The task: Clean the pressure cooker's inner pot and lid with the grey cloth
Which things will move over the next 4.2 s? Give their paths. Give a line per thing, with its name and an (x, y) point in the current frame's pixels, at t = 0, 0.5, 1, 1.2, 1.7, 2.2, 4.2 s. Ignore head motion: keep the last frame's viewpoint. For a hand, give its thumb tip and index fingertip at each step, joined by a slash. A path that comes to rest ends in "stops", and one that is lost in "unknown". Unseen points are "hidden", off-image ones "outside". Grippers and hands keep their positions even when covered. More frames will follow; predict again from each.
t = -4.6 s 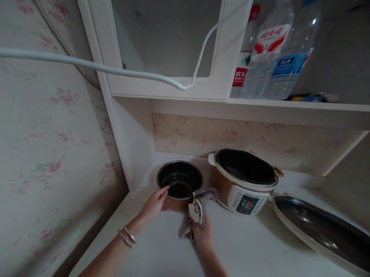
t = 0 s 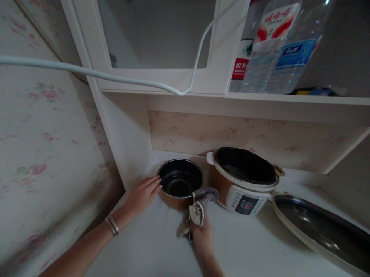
left hand: (161, 188)/(164, 181) (168, 194)/(168, 185) (164, 190)/(165, 184) (171, 201)/(173, 194) (166, 192)/(167, 185) (165, 184)/(168, 177) (170, 200)/(173, 190)

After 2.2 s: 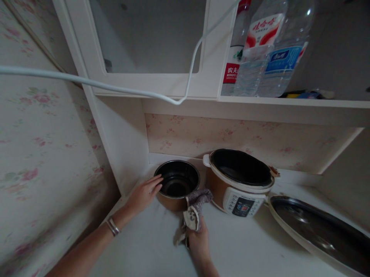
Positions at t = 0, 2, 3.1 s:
grey patterned cloth: (194, 211) (198, 210) (188, 217)
left hand: (161, 187)/(164, 181) (166, 204)/(169, 193) (164, 215)/(167, 201)
right hand: (188, 222)/(188, 214) (191, 222)/(191, 212) (185, 233)/(187, 211)

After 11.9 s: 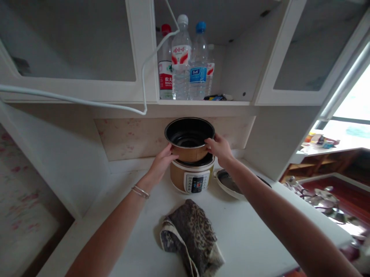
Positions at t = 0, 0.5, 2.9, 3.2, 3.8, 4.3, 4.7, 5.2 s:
gold and black inner pot: (190, 139) (193, 149) (191, 154) (191, 154) hidden hidden hidden hidden
grey patterned cloth: (191, 237) (191, 237) (191, 237) (191, 237) (191, 237) (191, 237) (191, 237) (182, 231)
white and brown cooker lid: (234, 185) (234, 185) (242, 176) (219, 149) (192, 153) stops
left hand: (180, 156)/(179, 141) (183, 161)/(183, 157) (165, 168)/(169, 155) stops
right hand: (207, 140)/(205, 136) (206, 150)/(205, 149) (249, 161)/(251, 165) (215, 130)/(221, 132) (182, 138)/(187, 137) (183, 142)/(187, 140) (185, 143)/(184, 138) (183, 236)/(179, 213)

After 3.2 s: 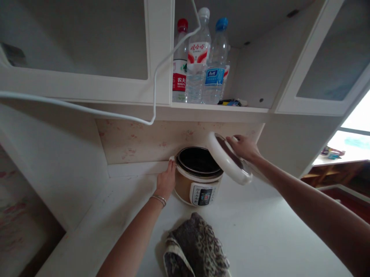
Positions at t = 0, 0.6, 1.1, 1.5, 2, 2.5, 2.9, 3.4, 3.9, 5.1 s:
grey patterned cloth: (195, 246) (195, 246) (195, 246) (195, 246) (187, 249) (197, 238) (247, 198) (204, 150) (207, 154) (195, 155)
white and brown cooker lid: (230, 158) (199, 160) (199, 162) (200, 162) stops
left hand: (170, 175)/(174, 162) (169, 177)/(174, 162) (170, 178)/(174, 161) (169, 178)/(174, 161) (171, 178)/(174, 162) (171, 178)/(174, 162) (172, 179)/(174, 163) (171, 179)/(174, 163) (172, 179)/(175, 163) (212, 158)/(201, 143)
right hand: (228, 137)/(232, 139) (189, 144)/(194, 143) (191, 148)/(193, 146) (193, 150)/(192, 144) (192, 263)/(186, 232) (206, 253)/(198, 233) (250, 190)/(255, 182) (199, 135)/(199, 137) (207, 147)/(204, 143) (236, 196)/(232, 196)

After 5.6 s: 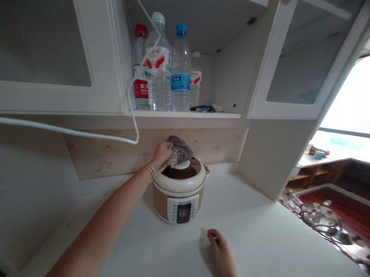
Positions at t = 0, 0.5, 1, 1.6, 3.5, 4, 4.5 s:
grey patterned cloth: (177, 152) (167, 145) (173, 152) (183, 198) (200, 199) (204, 204) (190, 223)
left hand: (172, 144)/(171, 144) (164, 135)/(163, 136) (174, 146)/(173, 146) (189, 212)/(193, 201) (208, 205)/(212, 196) (210, 205)/(210, 200) (195, 229)/(200, 228)
right hand: (209, 233)/(206, 234) (206, 232)/(204, 234) (208, 232)/(203, 234) (207, 235)/(202, 235) (209, 239)/(203, 237) (209, 240)/(203, 239) (210, 242)/(203, 242)

